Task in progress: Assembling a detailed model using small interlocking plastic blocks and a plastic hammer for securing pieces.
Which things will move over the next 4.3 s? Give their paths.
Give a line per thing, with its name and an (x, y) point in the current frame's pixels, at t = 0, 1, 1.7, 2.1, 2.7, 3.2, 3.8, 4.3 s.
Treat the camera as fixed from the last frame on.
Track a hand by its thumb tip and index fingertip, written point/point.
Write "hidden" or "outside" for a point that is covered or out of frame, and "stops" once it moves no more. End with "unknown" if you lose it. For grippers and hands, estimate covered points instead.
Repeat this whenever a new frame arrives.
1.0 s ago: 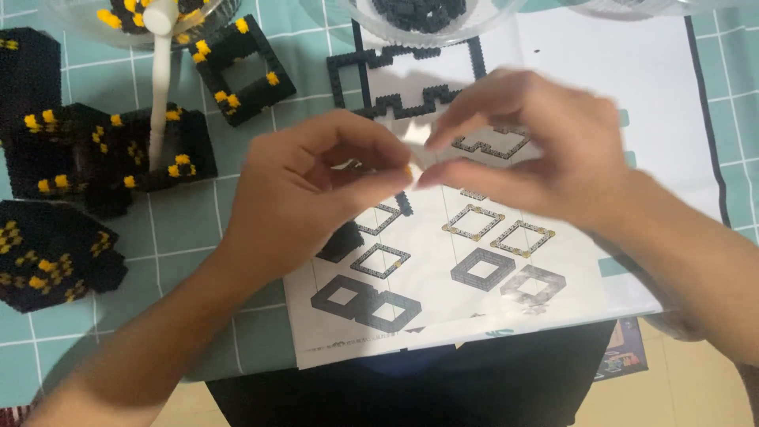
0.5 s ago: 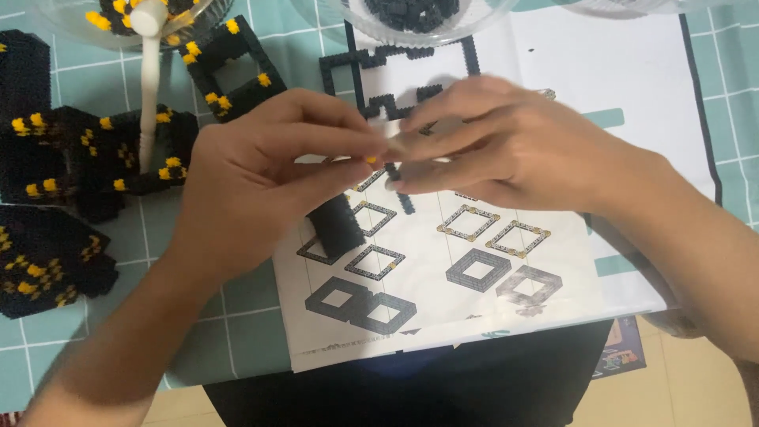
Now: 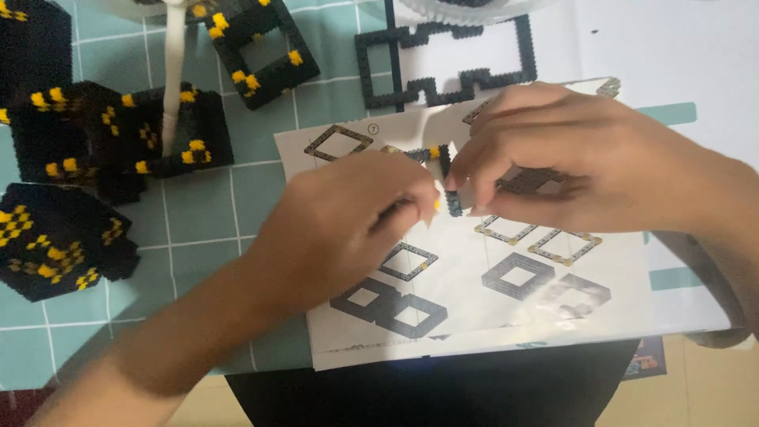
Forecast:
small yellow block: (436, 204) (450, 223) (445, 225) stops
left hand: (406, 191)/(422, 216) (421, 203)/(420, 236) (430, 204)/(429, 234) (429, 204)/(432, 235) (442, 214)/(443, 232) (444, 215)/(443, 229) (454, 221)/(443, 232) (452, 222)/(443, 238)

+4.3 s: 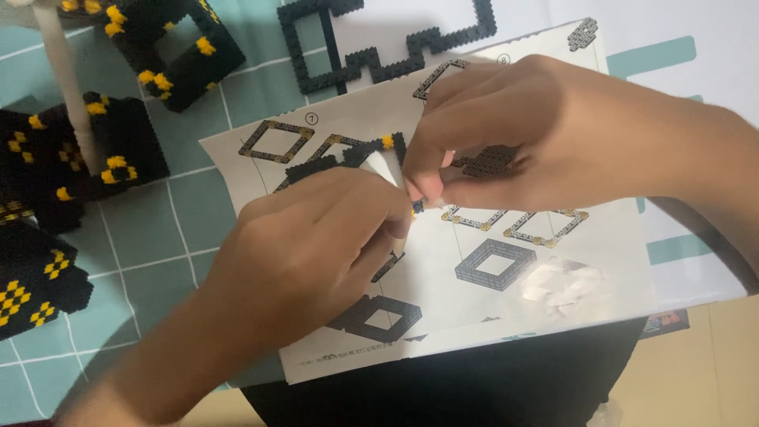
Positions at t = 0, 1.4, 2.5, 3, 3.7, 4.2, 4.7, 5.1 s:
white plastic hammer: (69, 74) (69, 74) (253, 247) (386, 280) (367, 285) (362, 290) (384, 295) (359, 306)
left hand: (403, 216)/(390, 238) (217, 118)/(170, 89) (237, 336)/(265, 319) (356, 382)/(354, 315) (351, 375)/(343, 328) (348, 377)/(343, 326) (364, 374)/(357, 340) (368, 382)/(367, 361)
right hand: (425, 194)/(433, 199) (427, 216)/(431, 225) (412, 198)/(391, 169) (412, 191)/(392, 165) (414, 198)/(394, 165) stops

